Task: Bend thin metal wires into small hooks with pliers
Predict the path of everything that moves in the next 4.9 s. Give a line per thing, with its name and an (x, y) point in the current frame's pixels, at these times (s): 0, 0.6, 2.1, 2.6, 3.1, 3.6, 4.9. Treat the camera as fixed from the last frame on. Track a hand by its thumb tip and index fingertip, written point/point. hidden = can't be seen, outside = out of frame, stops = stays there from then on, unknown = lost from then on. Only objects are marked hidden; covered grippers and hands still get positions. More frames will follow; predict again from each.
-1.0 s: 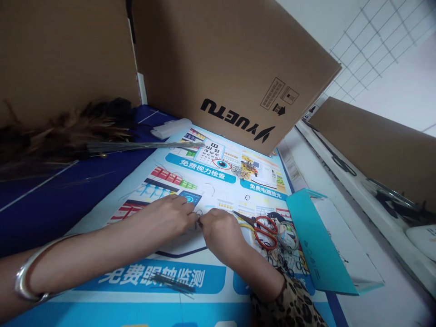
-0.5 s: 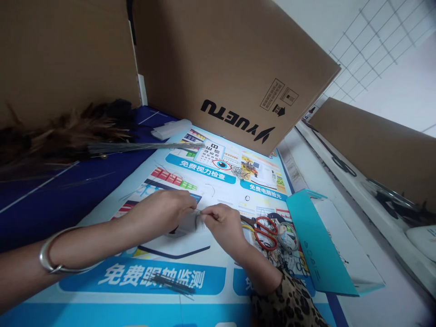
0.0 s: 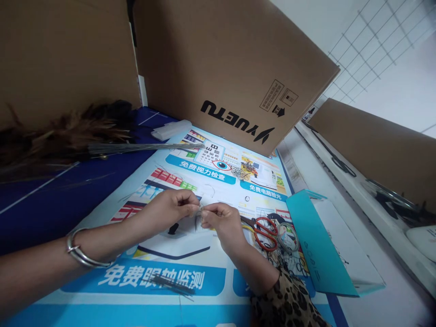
left hand: (199, 208)/(193, 213) (203, 209)/(196, 215) (169, 254)/(178, 257) (163, 270)/(166, 284) (168, 274)/(166, 291) (178, 231)/(176, 239) (173, 225)/(175, 237)
right hand: (200, 212)/(202, 211) (200, 211)/(202, 211) (203, 220)/(199, 218) (204, 214)/(199, 218) (197, 221)/(192, 226) (194, 232)/(190, 238) (198, 234)/(195, 241)

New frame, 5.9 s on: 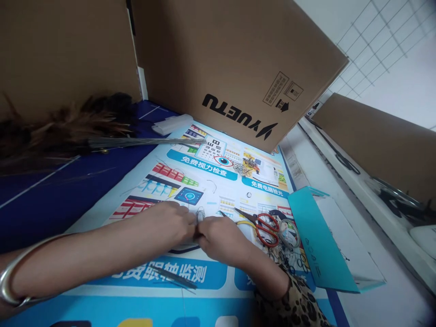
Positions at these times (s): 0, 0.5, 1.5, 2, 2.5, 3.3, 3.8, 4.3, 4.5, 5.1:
thin metal wire piece: (198, 229) (202, 218) (202, 210) (204, 207) (203, 207) (203, 206) (204, 206) (203, 211) (203, 213) (201, 214)
right hand: (200, 236)/(200, 241) (205, 228)/(203, 232) (209, 213)/(204, 215) (204, 207)/(207, 208) (202, 205)/(206, 208) (200, 206)/(206, 209) (204, 206)/(207, 208) (204, 212)/(206, 212) (207, 211)/(206, 213) (210, 207)/(203, 205)

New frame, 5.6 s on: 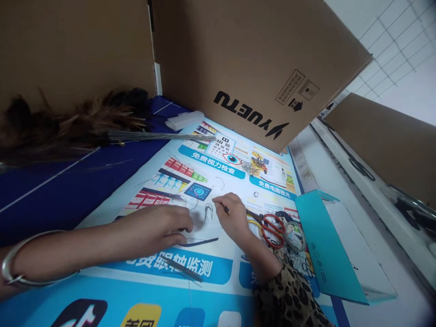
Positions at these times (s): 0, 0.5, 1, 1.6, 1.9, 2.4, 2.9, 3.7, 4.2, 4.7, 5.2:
left hand: (185, 234)/(189, 236) (181, 249)/(178, 262) outside (178, 302)/(178, 301) outside outside (179, 303)/(181, 298) (176, 262)/(180, 274) (175, 239)/(188, 249) (183, 220)/(201, 219) (184, 221)/(203, 218)

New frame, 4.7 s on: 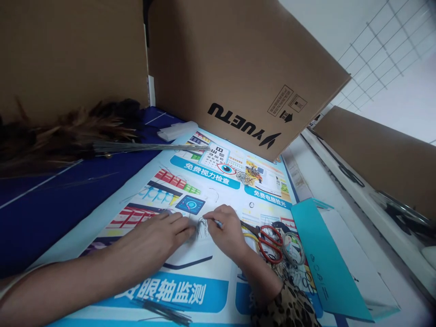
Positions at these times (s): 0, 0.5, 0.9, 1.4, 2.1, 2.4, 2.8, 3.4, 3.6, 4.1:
yellow-handled needle-nose pliers: (248, 235) (248, 235) (248, 235) (248, 235) (248, 235) (248, 235) (248, 235) (248, 235) (248, 235) (235, 238)
left hand: (173, 236)/(194, 234) (174, 238)/(195, 233) (172, 239)/(195, 236) (167, 238)/(194, 236) (176, 244)/(195, 238) (175, 244)/(193, 240) (173, 244)/(191, 241) (155, 207)/(159, 210) (155, 201)/(149, 210) (156, 205)/(151, 212)
right hand: (210, 221)/(201, 218) (207, 222)/(199, 220) (211, 221)/(206, 222) (211, 229)/(208, 234) (204, 230)/(199, 218) (203, 230)/(198, 220) (203, 231)/(198, 223) (216, 217)/(211, 215) (222, 219)/(220, 219) (243, 234)/(245, 228)

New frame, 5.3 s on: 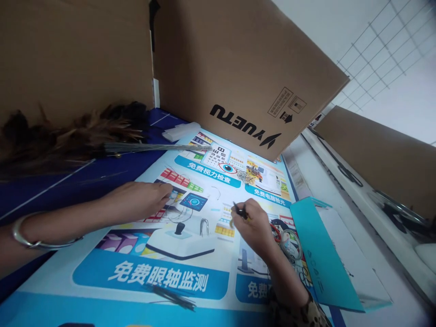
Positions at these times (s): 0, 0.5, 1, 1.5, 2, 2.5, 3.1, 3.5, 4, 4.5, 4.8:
yellow-handled needle-nose pliers: (243, 213) (239, 216) (240, 226) (238, 217) (237, 216) (240, 219) (237, 224) (231, 225) (230, 224) (257, 210) (250, 209)
thin metal wire piece: hidden hidden hidden hidden hidden (209, 213) (215, 216) (214, 213) (207, 203) stops
right hand: (234, 213)/(232, 214) (224, 212)/(223, 215) (225, 214)/(224, 222) (222, 212)/(223, 216) (221, 213)/(222, 216) (222, 214)/(221, 219) (216, 222)/(217, 229) (214, 226)/(216, 230) (225, 212)/(229, 213) (246, 197)/(235, 213) (239, 198)/(229, 219)

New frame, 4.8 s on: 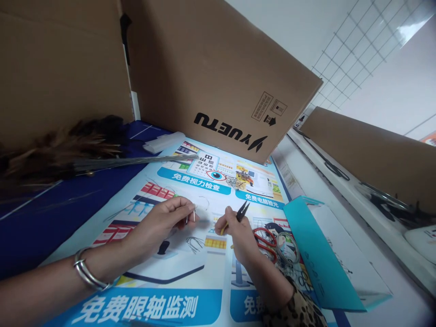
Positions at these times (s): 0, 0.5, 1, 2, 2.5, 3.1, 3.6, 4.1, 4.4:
yellow-handled needle-nose pliers: (239, 216) (224, 231) (219, 228) (217, 230) stops
thin metal wire piece: (192, 214) (193, 215) (197, 226) stops
left hand: (200, 203)/(194, 216) (200, 205)/(193, 218) (204, 213)/(195, 229) (204, 218)/(194, 231) (204, 218)/(193, 231) (202, 219)/(194, 232) (203, 216)/(194, 228) stops
right hand: (227, 205)/(219, 229) (212, 220)/(217, 230) (211, 217)/(224, 221) (207, 217)/(224, 222) (206, 218)/(223, 223) (208, 218)/(222, 224) (211, 220)/(221, 228) (218, 225)/(221, 231) (214, 218)/(223, 226)

